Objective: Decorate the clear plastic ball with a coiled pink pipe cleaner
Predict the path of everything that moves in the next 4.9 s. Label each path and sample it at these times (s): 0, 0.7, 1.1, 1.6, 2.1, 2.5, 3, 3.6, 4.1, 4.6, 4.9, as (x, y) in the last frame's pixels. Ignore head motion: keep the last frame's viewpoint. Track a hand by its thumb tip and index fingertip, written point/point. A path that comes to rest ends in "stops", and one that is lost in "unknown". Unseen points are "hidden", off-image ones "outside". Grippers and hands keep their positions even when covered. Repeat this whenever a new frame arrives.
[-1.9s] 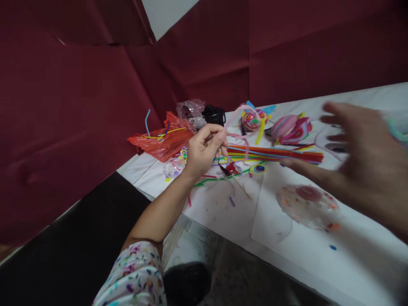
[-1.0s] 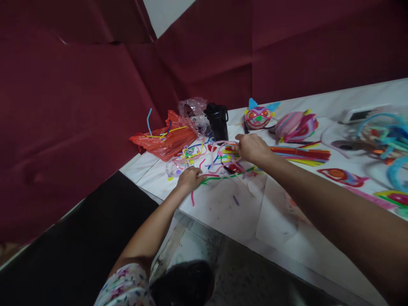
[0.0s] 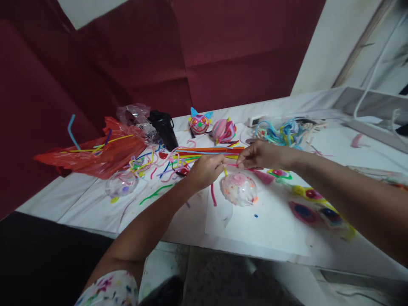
dark pink pipe cleaner: (212, 177) (222, 178) (221, 179) (222, 178) (226, 183) (222, 182) (219, 187) (224, 193) (227, 198) (229, 196) (223, 195)
left hand: (222, 165)/(226, 169) (224, 172)/(234, 172) (225, 171)/(233, 171) (224, 171)/(230, 169) (229, 173)/(235, 171) (226, 173)/(234, 173) (224, 176)/(233, 175) (231, 180)/(235, 180) (236, 187)/(236, 182) (238, 187)/(237, 179) (230, 178)/(235, 175)
right hand: (239, 169)/(242, 170) (238, 172)/(239, 172) (241, 173)/(239, 173) (289, 160)/(290, 161) unknown

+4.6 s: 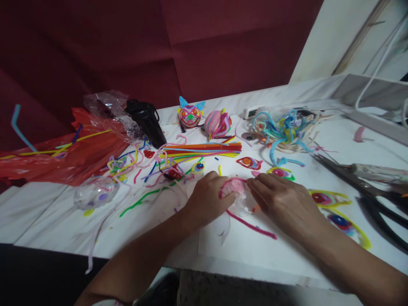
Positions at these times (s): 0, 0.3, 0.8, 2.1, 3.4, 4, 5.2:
dark pink pipe cleaner: (227, 210) (220, 209) (217, 207) (277, 186) (281, 190) (281, 204) (276, 213)
left hand: (236, 194)/(235, 185) (227, 184)/(232, 179) (238, 184)/(231, 182) (248, 212)/(234, 178) (245, 208)/(233, 186) (244, 206)/(235, 189) (246, 205)/(238, 190)
right hand: (258, 185)/(252, 189) (251, 178)/(247, 180) (233, 179)/(234, 178) (240, 169)/(240, 175) (243, 173)/(239, 178) (246, 178)/(241, 182) (246, 180)/(246, 192)

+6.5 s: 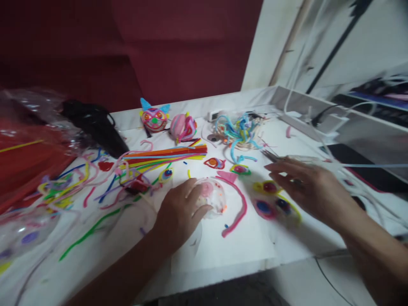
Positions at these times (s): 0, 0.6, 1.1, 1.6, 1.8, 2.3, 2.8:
pink eye decoration with blue gem: (264, 207) (264, 207) (264, 207) (264, 207) (262, 204) (255, 174) (250, 153)
yellow eye decoration with blue gem: (285, 207) (285, 207) (285, 207) (285, 207) (279, 196) (268, 174) (260, 158)
yellow eye decoration with red gem: (269, 187) (269, 187) (269, 187) (269, 187) (259, 182) hidden hidden
green eye decoration with red gem: (240, 169) (240, 169) (240, 169) (240, 169) (240, 169) (238, 165) (235, 153)
left hand: (207, 204)/(203, 187) (203, 210)/(198, 173) (201, 205)/(195, 169) stops
right hand: (274, 175)/(265, 173) (330, 202)/(321, 191) (331, 176)/(335, 169) (278, 219)/(281, 189) (258, 215)/(252, 188) (243, 176)/(237, 163) (254, 148)/(249, 143)

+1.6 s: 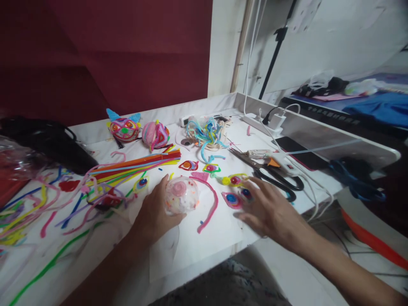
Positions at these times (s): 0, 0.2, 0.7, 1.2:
pink eye decoration with blue gem: (231, 200) (230, 198) (223, 172) (219, 153)
yellow eye decoration with blue gem: (246, 194) (242, 186) (234, 170) (228, 157)
yellow eye decoration with red gem: (235, 180) (225, 178) hidden hidden
green eye decoration with red gem: (211, 168) (211, 168) (208, 166) (206, 156)
right hand: (242, 208)/(242, 182) (227, 208)/(221, 185) (214, 175)/(209, 164) (221, 149)/(217, 145)

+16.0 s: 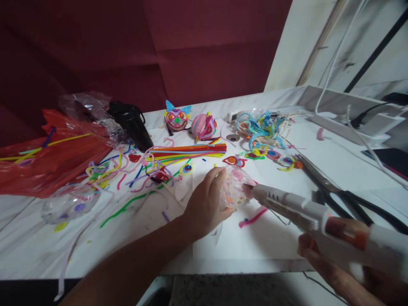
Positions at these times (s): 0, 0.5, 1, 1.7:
left hand: (230, 206)/(229, 171) (228, 204)/(229, 171) (223, 201)/(218, 169) (222, 199)/(212, 164)

